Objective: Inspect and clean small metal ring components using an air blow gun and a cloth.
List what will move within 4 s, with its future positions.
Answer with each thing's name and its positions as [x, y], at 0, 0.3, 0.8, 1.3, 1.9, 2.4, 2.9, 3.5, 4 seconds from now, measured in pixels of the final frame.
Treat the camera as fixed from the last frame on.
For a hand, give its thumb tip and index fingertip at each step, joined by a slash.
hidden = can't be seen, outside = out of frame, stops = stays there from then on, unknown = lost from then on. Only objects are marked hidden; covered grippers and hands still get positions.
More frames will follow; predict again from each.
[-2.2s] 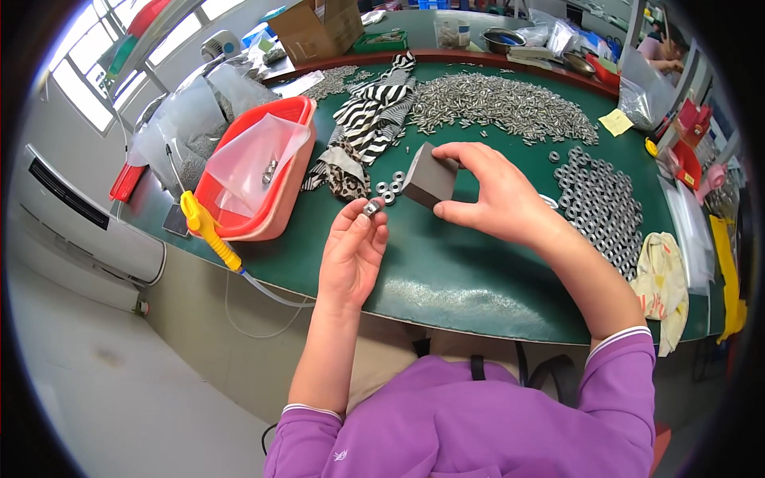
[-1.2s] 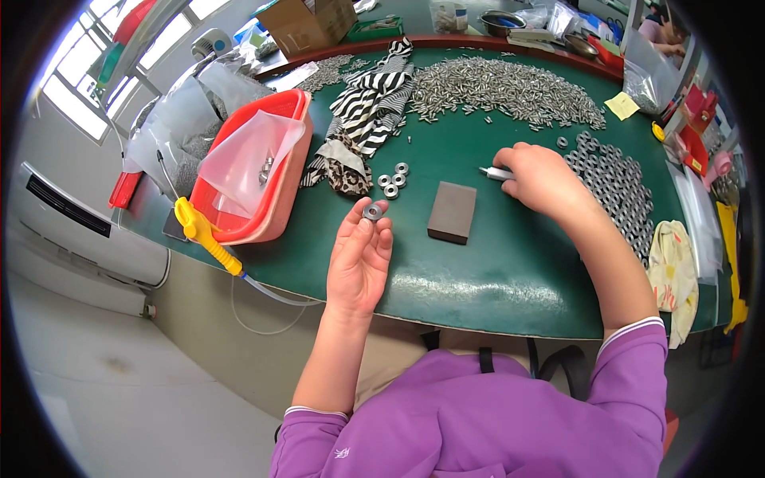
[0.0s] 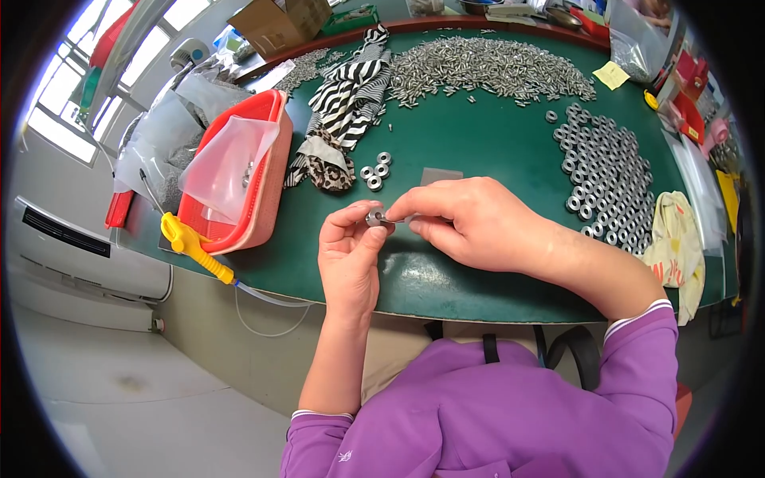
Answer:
white utility knife: [442, 212] [452, 206] [450, 198] [449, 199] [452, 208] [450, 195] [453, 202] [448, 196] [462, 157]
left hand: [378, 230]/[364, 207] [377, 230]/[365, 209] [366, 225]/[375, 208] [361, 216]/[382, 210] [370, 221]/[374, 202] [353, 214]/[381, 218] [366, 215]/[376, 204] [353, 212]/[381, 214] [345, 207]/[382, 227]
right hand: [420, 228]/[404, 218] [420, 225]/[405, 218] [424, 225]/[405, 219] [427, 224]/[401, 218] [422, 225]/[406, 214] [428, 223]/[404, 219] [419, 220]/[404, 210] [425, 222]/[403, 218] [436, 176]/[412, 162]

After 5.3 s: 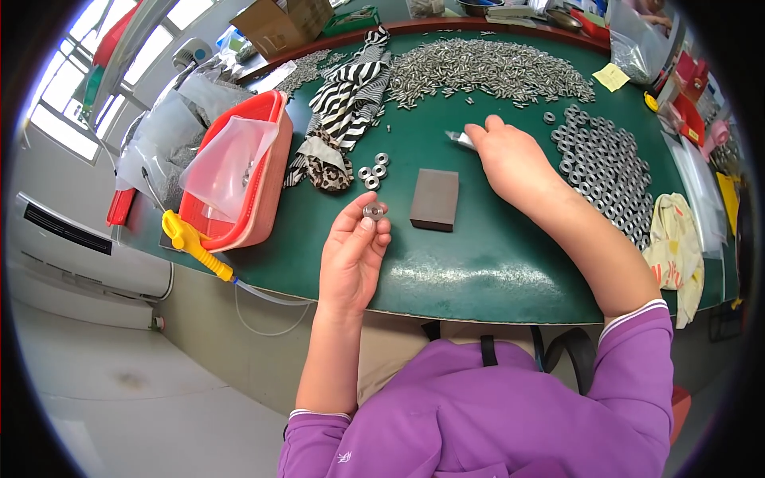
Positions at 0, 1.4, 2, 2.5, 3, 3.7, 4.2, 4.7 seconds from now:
small metal ring: [373, 212] [368, 219] [358, 222] [339, 207] [268, 209] [344, 222] [374, 220] [369, 228]
gray sanding block: [435, 198] [435, 198] [435, 198] [435, 198] [435, 198] [386, 185] [397, 171] [409, 157]
white utility knife: [490, 148] [436, 198] [441, 169] [479, 159] [486, 158] stops
left hand: [362, 215]/[371, 198] [345, 210]/[370, 209] [331, 205]/[370, 222] [341, 210]/[334, 196] [289, 217]/[240, 190] [329, 229]/[342, 205] [358, 226]/[371, 203] [355, 233]/[367, 210]
right hand: [486, 154]/[473, 131] [421, 218]/[390, 214] [433, 188]/[394, 180] [476, 159]/[445, 140] [448, 170]/[428, 142] [404, 229]/[386, 151] [416, 209]/[395, 139] [418, 199]/[402, 135]

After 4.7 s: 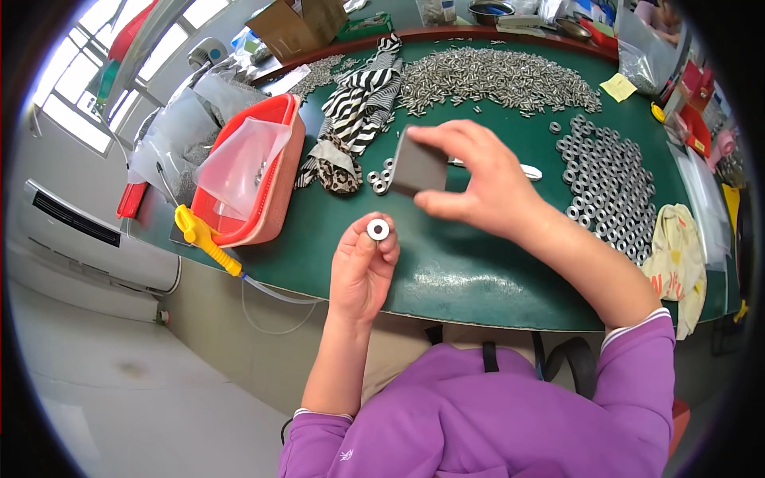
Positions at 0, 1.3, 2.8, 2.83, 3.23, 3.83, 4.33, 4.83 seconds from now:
gray sanding block: [418, 163] [405, 168] [397, 201] [390, 224] [380, 250] [428, 153] [399, 202] [382, 259]
right hand: [426, 203]/[412, 141] [419, 214]/[406, 149] [409, 263]/[382, 200] [410, 261]/[384, 199] [405, 287]/[371, 228] [442, 191]/[428, 131] [415, 240]/[393, 178] [411, 287]/[375, 242]

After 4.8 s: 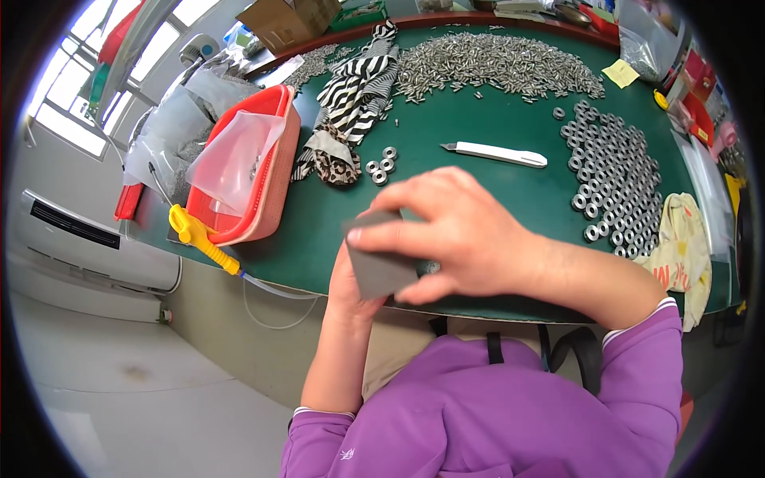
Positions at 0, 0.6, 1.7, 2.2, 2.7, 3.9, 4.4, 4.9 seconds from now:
gray sanding block: [381, 255] [413, 156] [398, 188] [392, 217] [415, 158] [410, 164] [383, 251] [402, 193]
right hand: [413, 283]/[373, 237] [426, 187]/[414, 127] [414, 221]/[399, 162] [411, 256]/[386, 191] [427, 190]/[421, 133] [427, 197]/[413, 137] [410, 288]/[372, 227] [416, 229]/[402, 167]

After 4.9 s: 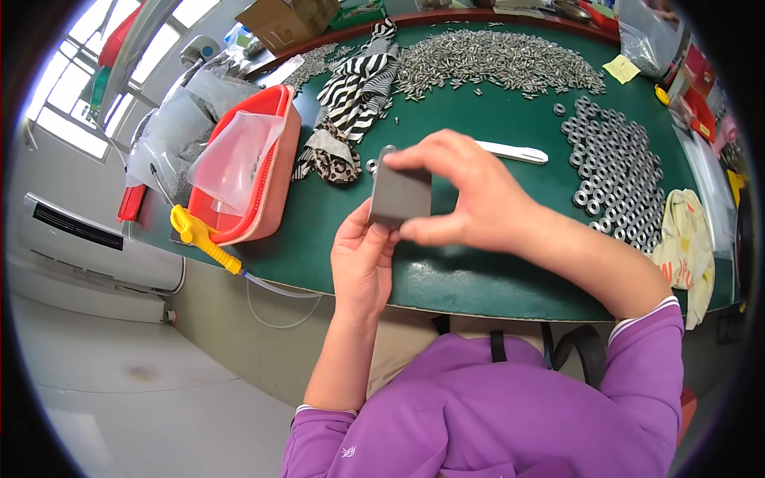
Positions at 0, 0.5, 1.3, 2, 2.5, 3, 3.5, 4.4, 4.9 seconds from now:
gray sanding block: [400, 190] [390, 192] [385, 209] [385, 221] [404, 171] [382, 234] [404, 175] [403, 171] [387, 213]
left hand: [380, 222]/[376, 194] [372, 220]/[368, 197] [366, 224]/[364, 200] [370, 226]/[369, 202] [374, 226]/[369, 196] [370, 232]/[366, 207] [368, 236]/[365, 201] [369, 228]/[365, 195] [370, 228]/[362, 200]
right hand: [415, 226]/[401, 164] [407, 226]/[390, 164] [405, 245]/[387, 178] [401, 262]/[382, 195] [420, 208]/[408, 144] [401, 270]/[383, 203] [414, 209]/[408, 150] [421, 205]/[411, 143] [407, 251]/[388, 180]

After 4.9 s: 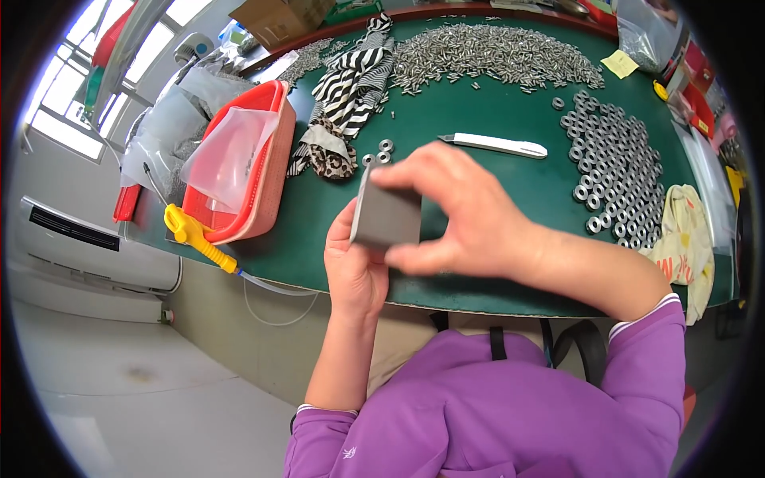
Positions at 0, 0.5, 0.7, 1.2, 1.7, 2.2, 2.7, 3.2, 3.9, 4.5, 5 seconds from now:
gray sanding block: [386, 209] [405, 160] [412, 150] [390, 195] [400, 182] [408, 158] [398, 189] [388, 221] [396, 195] [412, 157] [412, 153]
left hand: [368, 225]/[360, 196] [369, 227]/[363, 193] [370, 223]/[365, 188] [373, 223]/[366, 199] [376, 223]/[369, 198] [377, 220]/[371, 190] [377, 224]/[375, 195] [351, 215]/[345, 182] [374, 222]/[371, 192] [370, 226]/[365, 196] [371, 220]/[366, 189]
right hand: [407, 247]/[386, 175] [423, 196]/[414, 132] [421, 184]/[421, 126] [407, 233]/[390, 166] [413, 219]/[403, 153] [425, 192]/[413, 128] [420, 229]/[398, 157] [409, 262]/[383, 190] [410, 235]/[398, 169] [427, 193]/[416, 127] [429, 186]/[421, 126]

